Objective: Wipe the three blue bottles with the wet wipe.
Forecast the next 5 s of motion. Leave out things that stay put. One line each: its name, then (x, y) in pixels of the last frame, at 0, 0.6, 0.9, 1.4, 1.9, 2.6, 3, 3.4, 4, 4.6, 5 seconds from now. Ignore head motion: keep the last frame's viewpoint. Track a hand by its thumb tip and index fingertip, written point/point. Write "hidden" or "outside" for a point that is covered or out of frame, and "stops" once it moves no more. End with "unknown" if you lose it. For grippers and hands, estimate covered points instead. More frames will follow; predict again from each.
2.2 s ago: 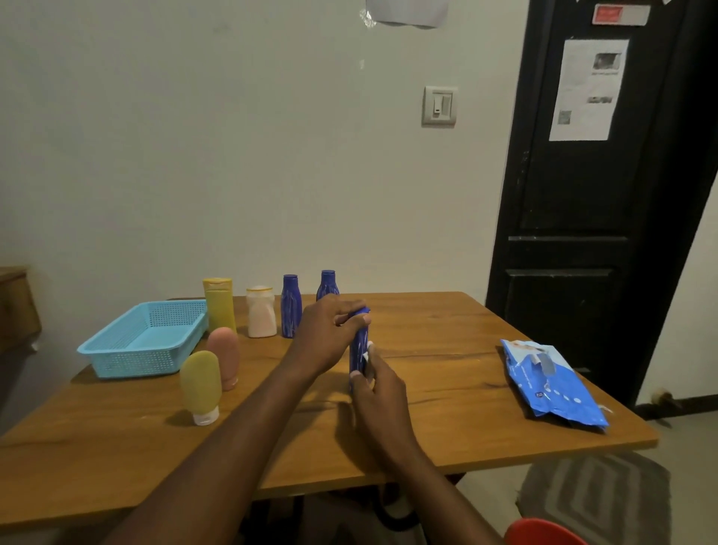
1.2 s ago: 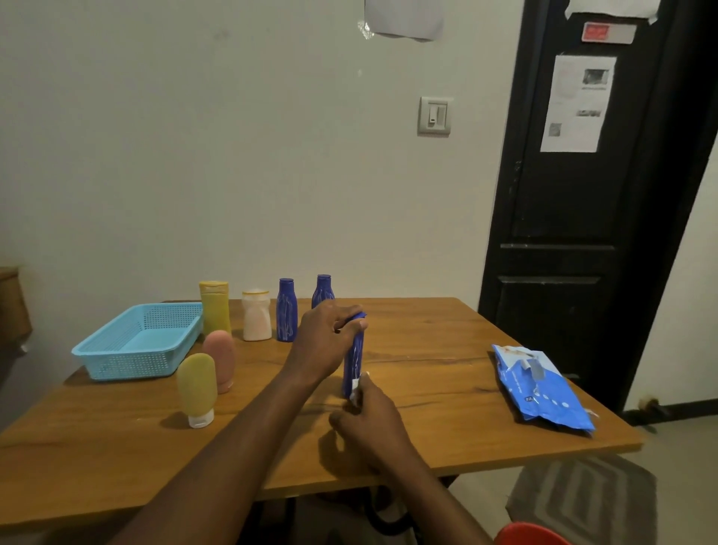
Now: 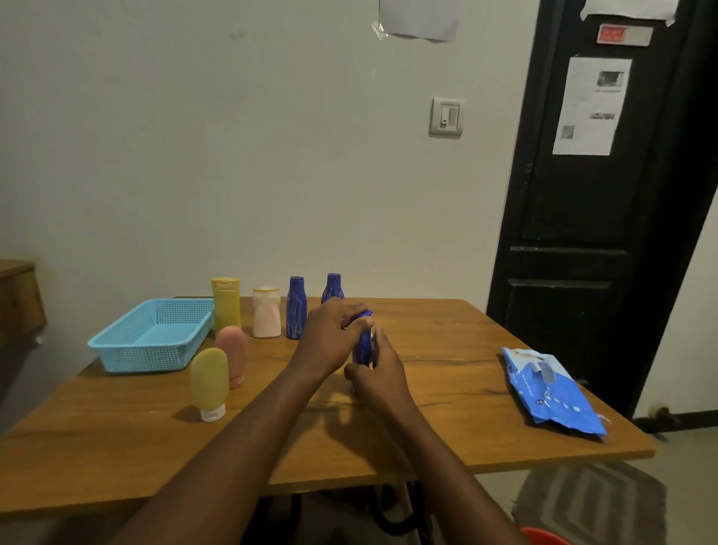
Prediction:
white wet wipe: (374, 340) (376, 325) (370, 354) (377, 350) (373, 340) (373, 336) (370, 370) (368, 325) (365, 356) (365, 370) (369, 343)
left hand: (367, 315)/(365, 299) (367, 316)/(374, 304) (364, 319)/(372, 305) (364, 319)/(375, 305) (369, 317)/(371, 306) (351, 319)/(367, 309) (367, 317)/(370, 312) (358, 317)/(369, 312) (355, 320)/(366, 312) (355, 324)/(358, 321) (361, 320)/(368, 300)
right hand: (340, 370)/(370, 323) (349, 362)/(382, 314) (343, 384)/(380, 332) (353, 368)/(370, 330) (375, 347)/(387, 321) (378, 342)/(375, 318) (366, 382)/(360, 351) (350, 342)/(365, 301) (340, 373)/(370, 333) (342, 390)/(355, 359) (341, 356)/(376, 318)

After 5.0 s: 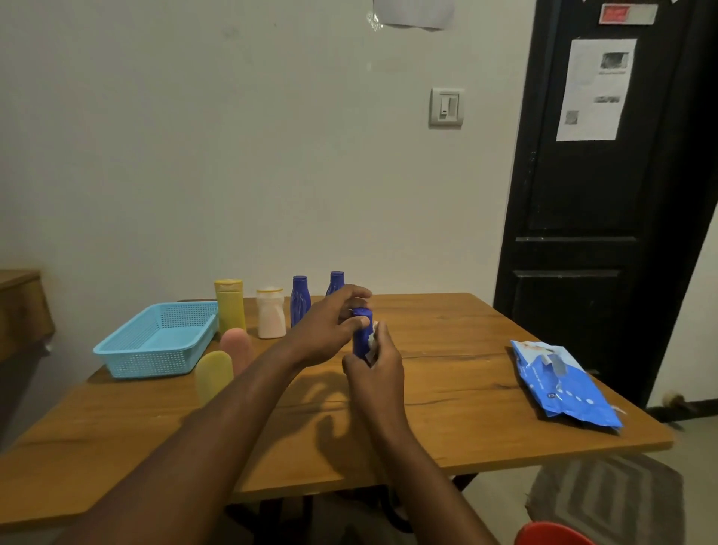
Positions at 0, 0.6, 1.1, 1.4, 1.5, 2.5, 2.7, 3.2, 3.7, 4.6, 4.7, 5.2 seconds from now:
blue bottle: (361, 347) (361, 353) (355, 357) (356, 360) (355, 359) (352, 356) stops
white wet wipe: (374, 340) (386, 355) (379, 368) (382, 349) (391, 329) (366, 313) (374, 334) (371, 347) (373, 368) (366, 382) (365, 368) (364, 344)
left hand: (365, 317)/(372, 297) (371, 315)/(365, 300) (369, 323)/(359, 308) (378, 333)/(359, 312) (379, 333)/(362, 314) (370, 323)/(356, 305) (367, 320)/(353, 303) (357, 322)/(356, 303) (365, 324)/(357, 307) (354, 321)/(360, 304) (350, 322)/(360, 304) (343, 323)/(359, 304)
right hand: (346, 354)/(380, 315) (387, 368)/(393, 338) (376, 373)/(364, 361) (385, 362)/(378, 340) (398, 345)/(389, 320) (373, 320)/(355, 307) (373, 337)/(355, 323) (366, 354)/(349, 345) (373, 371)/(364, 350) (369, 381)/(353, 381) (367, 366)/(353, 364) (361, 350)/(347, 350)

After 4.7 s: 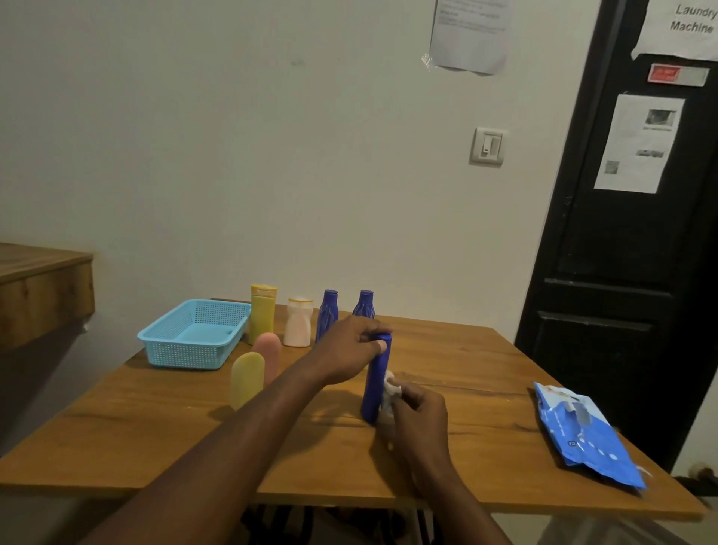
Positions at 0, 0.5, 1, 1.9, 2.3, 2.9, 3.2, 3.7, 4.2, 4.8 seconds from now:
blue bottle: (376, 379) (373, 376) (364, 380) (296, 362) (291, 362) (310, 350) stops
blue bottle: (365, 306) (365, 306) (365, 306) (365, 306) (365, 306) (365, 306) (365, 306) (369, 313) (382, 325) (429, 394)
white wet wipe: (390, 389) (389, 365) (380, 410) (343, 408) (348, 405) (377, 373) (386, 344) (382, 342) (399, 345) (418, 354)
left hand: (381, 342)/(391, 325) (373, 341)/(390, 326) (376, 344)/(378, 323) (327, 329)/(312, 318) (323, 326)/(303, 317) (356, 311)/(349, 295) (363, 299)/(364, 281) (370, 294)/(371, 291) (387, 309)/(380, 300) (411, 339)/(408, 335)
right hand: (392, 388)/(379, 383) (386, 371)/(372, 369) (386, 404)/(371, 402) (348, 400)/(338, 386) (353, 398)/(345, 383) (384, 367)/(380, 355) (392, 341)/(391, 331) (388, 341)/(389, 330) (405, 342)/(404, 333) (421, 353)/(420, 333)

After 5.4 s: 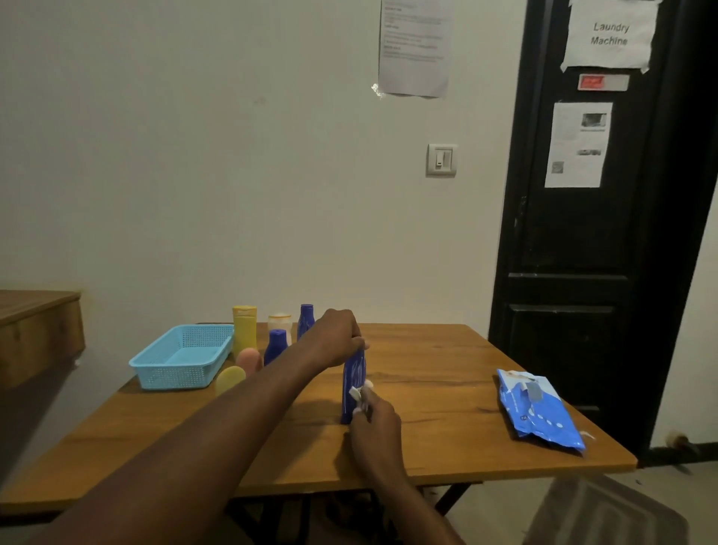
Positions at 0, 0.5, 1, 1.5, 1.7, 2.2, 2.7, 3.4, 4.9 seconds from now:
white wet wipe: (360, 397) (364, 381) (359, 371) (368, 375) (362, 398) (365, 353) (360, 406) (382, 352) (369, 384)
left hand: (367, 340)/(359, 348) (368, 341)/(361, 347) (371, 340)/(358, 350) (371, 338)/(356, 349) (372, 339)/(358, 346) (362, 338)/(354, 350) (365, 342)/(360, 344) (371, 345)/(378, 336) (360, 342)/(369, 333)
right hand: (364, 409)/(360, 382) (353, 400)/(367, 362) (323, 406)/(357, 359) (333, 408)/(369, 365) (328, 429)/(352, 396) (327, 374)/(364, 339) (347, 426)/(368, 385) (386, 356)/(384, 339) (338, 411)/(352, 386)

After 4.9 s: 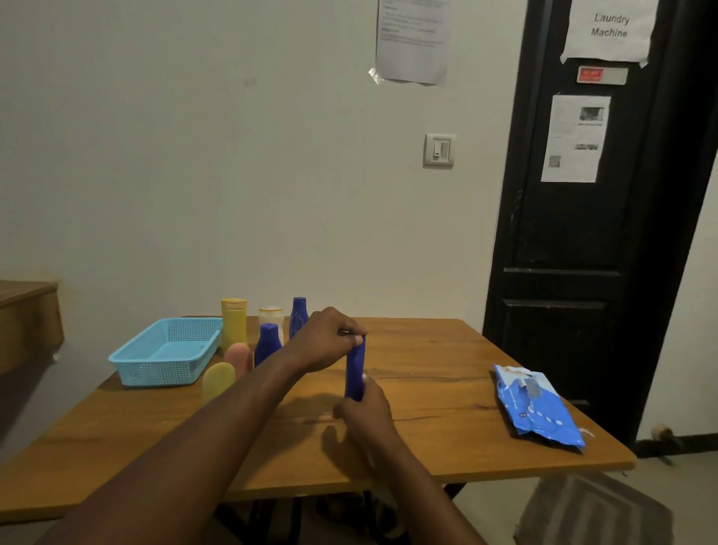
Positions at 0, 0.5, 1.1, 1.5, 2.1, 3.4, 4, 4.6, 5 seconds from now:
white wet wipe: (365, 380) (367, 351) (362, 349) (358, 349) hidden (366, 362) (360, 359) (339, 404) (323, 409)
left hand: (355, 336)/(365, 327) (355, 337)/(365, 328) (354, 337)/(365, 327) (355, 338)/(365, 328) (352, 339)/(364, 329) (366, 339)/(354, 336) (369, 335)/(349, 334) (362, 334)/(340, 330) (359, 333)/(342, 325)
right hand: (332, 408)/(346, 383) (341, 376)/(349, 338) (336, 381)/(346, 359) (314, 401)/(357, 339) (335, 380)/(347, 343) (328, 402)/(368, 351) (318, 380)/(363, 340) (315, 419)/(347, 379) (313, 423)/(319, 421)

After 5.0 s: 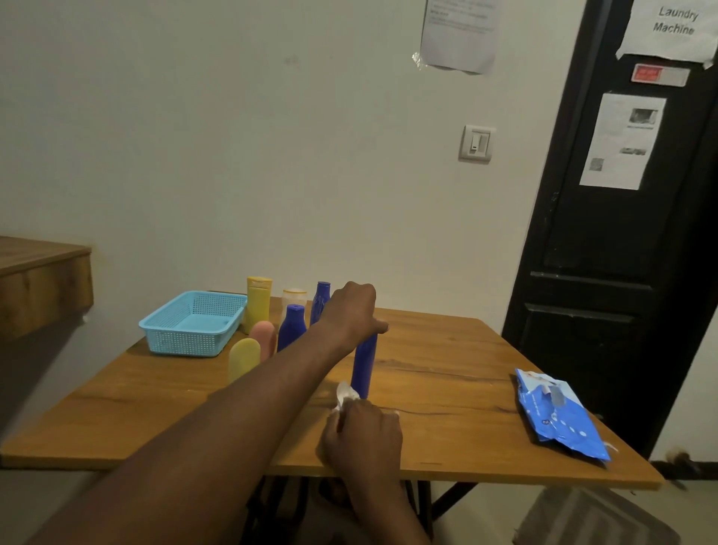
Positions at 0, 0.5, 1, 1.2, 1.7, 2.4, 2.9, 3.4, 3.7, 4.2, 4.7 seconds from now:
blue bottle: (363, 362) (365, 350) (363, 361) (358, 362) (323, 360) (293, 359) (301, 342) stops
blue bottle: (320, 302) (320, 302) (320, 302) (320, 302) (320, 302) (320, 302) (320, 302) (320, 309) (322, 310) (373, 323) (392, 375)
white wet wipe: (346, 394) (347, 366) (384, 370) (380, 358) (345, 369) (322, 370) (347, 313) (341, 310) (342, 316) (392, 301) (407, 375)
left hand: (386, 323)/(369, 313) (389, 323)/(369, 316) (393, 325)/(371, 314) (389, 327)/(369, 318) (345, 328)/(339, 316) (320, 326)/(318, 313) (335, 281)/(332, 273) (328, 287)/(334, 277) (333, 290)/(333, 285) (386, 293)/(375, 290) (421, 338)/(401, 335)
right hand: (335, 407)/(340, 406) (347, 371)/(348, 371) (389, 374)/(385, 373) (382, 364)/(385, 365) (347, 370)/(348, 362) (324, 372)/(322, 368) (349, 315)/(350, 313) (345, 311)/(344, 309) (345, 319)/(344, 315) (395, 301)/(396, 301) (407, 375)/(396, 375)

